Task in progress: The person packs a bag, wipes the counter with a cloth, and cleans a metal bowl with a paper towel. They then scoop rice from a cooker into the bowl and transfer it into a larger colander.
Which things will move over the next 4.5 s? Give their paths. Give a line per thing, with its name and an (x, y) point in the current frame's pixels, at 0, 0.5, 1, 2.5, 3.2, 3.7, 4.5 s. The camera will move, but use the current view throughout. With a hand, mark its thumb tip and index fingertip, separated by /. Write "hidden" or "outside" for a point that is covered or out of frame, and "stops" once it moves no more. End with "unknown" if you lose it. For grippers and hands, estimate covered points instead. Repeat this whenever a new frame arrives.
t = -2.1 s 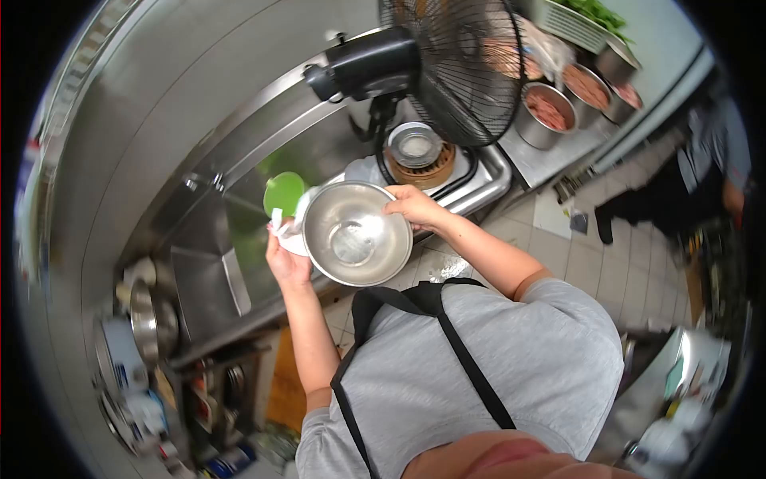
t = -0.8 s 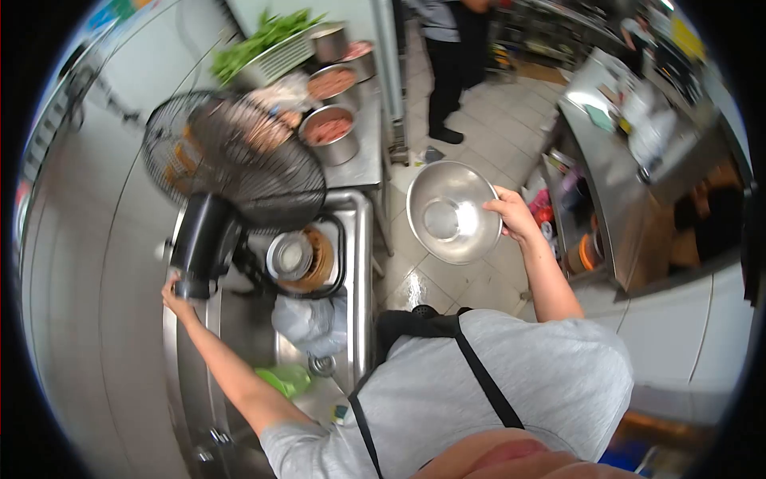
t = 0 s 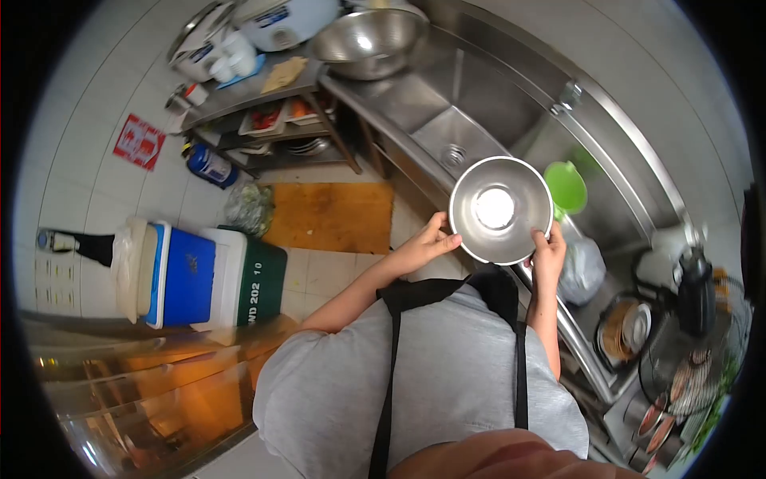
small steel bowl: (500, 210) (278, 175) (193, 181) (165, 70) (223, 2) (227, 3) (230, 2)
white rice paddle: hidden hidden hidden (182, 39) outside outside (267, 13)
left hand: (455, 231)/(453, 215) (269, 200)/(276, 200) (190, 194)/(196, 196) (160, 83)/(168, 77) (219, 10)/(215, 19) (218, 11)/(216, 19) (219, 8)/(218, 12)
right hand: (534, 231)/(533, 222) (296, 151)/(296, 149) (207, 64)/(208, 69) (189, 47)/(190, 40) outside outside (272, 11)/(275, 9)

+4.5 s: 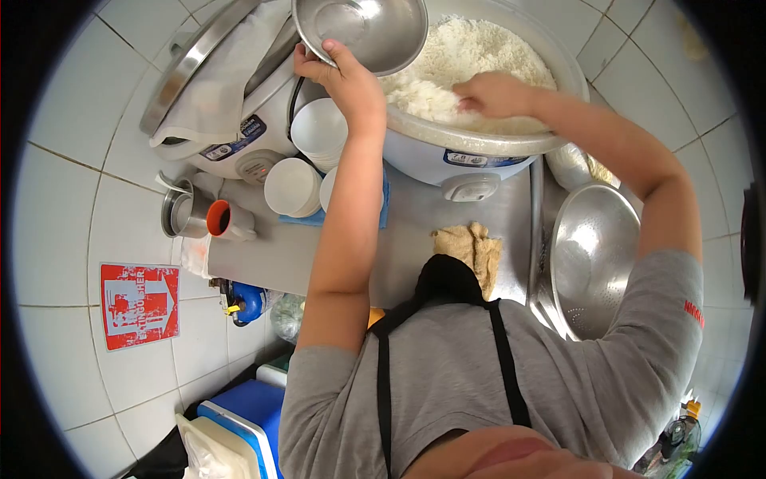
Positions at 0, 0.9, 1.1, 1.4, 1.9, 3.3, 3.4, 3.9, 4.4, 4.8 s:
small steel bowl: (361, 26) (407, 19) (413, 18) (387, 1) (388, 4) (395, 14) (397, 19) (421, 36) (428, 31) (403, 18)
white rice paddle: (445, 101) (496, 20) (505, 8) (514, 37) (498, 52) (459, 104) (473, 100) (432, 16) (427, 18) (525, 45)

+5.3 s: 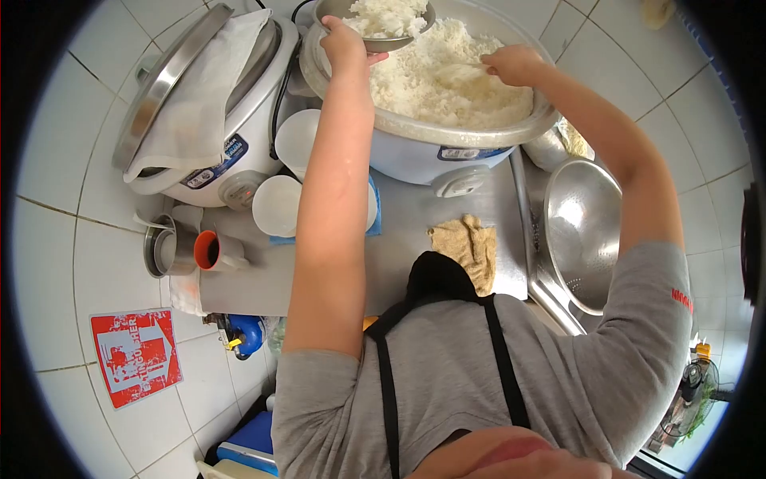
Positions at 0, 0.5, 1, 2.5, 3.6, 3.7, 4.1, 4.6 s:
small steel bowl: (377, 17) (372, 17) (368, 16) (619, 174) (416, 15) (352, 10) (322, 11) (328, 14)
white rice paddle: (472, 72) (436, 88) (437, 103) hidden (630, 106) (578, 61) (414, 15) (399, 42)
left hand: (327, 19)/(349, 29) (325, 20)/(340, 32) (323, 16)/(336, 32) (626, 168)/(622, 139) (370, 13)/(366, 16) (307, 28)/(294, 33) (288, 42)/(265, 46) (288, 37)/(270, 44)
right hand: (500, 72)/(492, 70) (458, 86)/(453, 86) (448, 111)/(453, 106) (652, 198)/(646, 188) (643, 135)/(642, 119) (597, 82)/(595, 71) (419, 6)/(431, 13) (409, 42)/(400, 38)

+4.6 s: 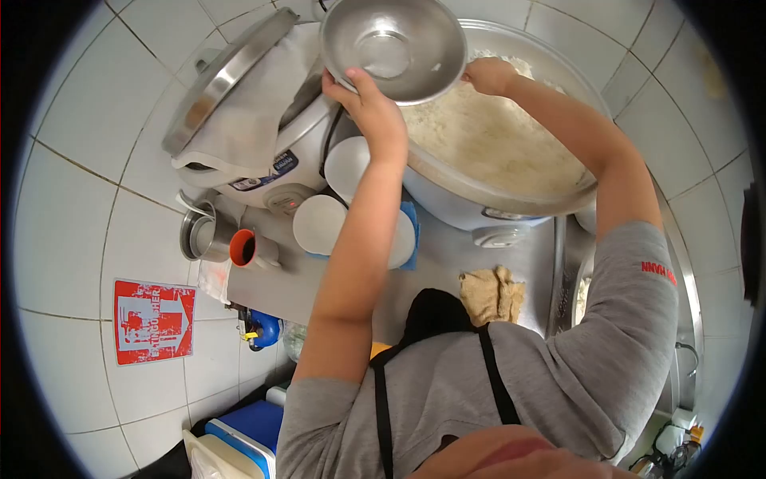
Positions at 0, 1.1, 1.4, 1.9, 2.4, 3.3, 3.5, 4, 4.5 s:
small steel bowl: (393, 48) (405, 52) (437, 71) (462, 63) (429, 43) (432, 53) (434, 57) (470, 94) (458, 74)
white rice paddle: (463, 79) (479, 152) (527, 125) (517, 28) (501, 66) (498, 142) (510, 154) (523, 64) (538, 42)
left hand: (348, 70)/(331, 68) (365, 63)/(338, 60) (411, 58)/(378, 53) (417, 56)/(428, 69) (386, 48)/(377, 58) (395, 49)/(379, 58) (395, 51)/(380, 55) (433, 66)/(431, 78) (410, 57)/(425, 72)
right hand: (473, 80)/(465, 75) (486, 160)/(479, 156) (541, 141)/(546, 142) (533, 28)/(541, 28) (517, 64)/(510, 58) (509, 145)/(502, 138) (519, 164)/(516, 162) (551, 77)/(559, 82) (558, 42)/(560, 41)

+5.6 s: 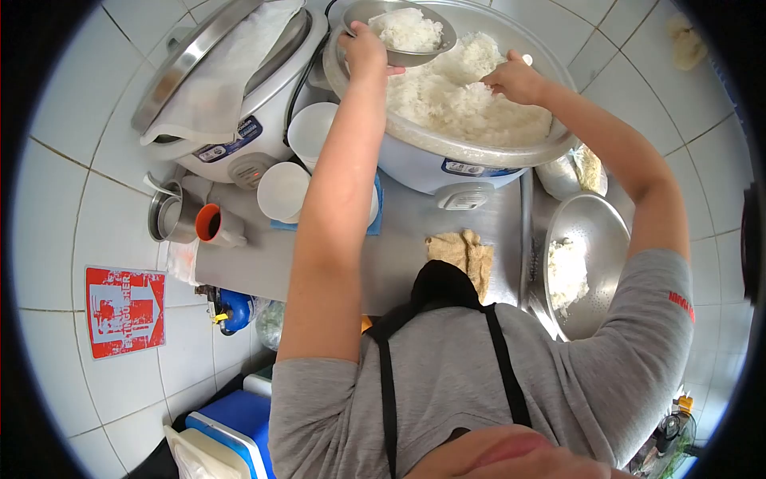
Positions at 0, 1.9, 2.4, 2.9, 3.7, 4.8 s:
small steel bowl: (401, 31) hidden (612, 251) (637, 243) (414, 14) (443, 37)
white rice paddle: (481, 87) hidden (595, 272) (576, 274) (533, 56) (525, 114)

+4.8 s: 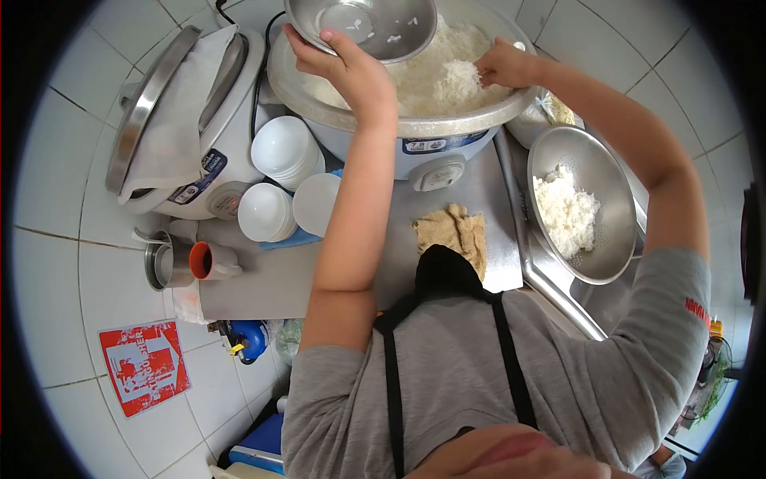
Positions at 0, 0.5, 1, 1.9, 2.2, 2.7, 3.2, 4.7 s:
small steel bowl: (361, 22) (379, 33) (361, 32) (336, 32) stops
white rice paddle: (476, 74) (473, 69) (466, 62) (455, 53) (447, 48) (431, 85) (447, 95) (429, 34)
left hand: (325, 31)/(285, 30) (354, 21)/(324, 9) unknown
right hand: (484, 81)/(488, 80) (490, 69)/(477, 68) unknown

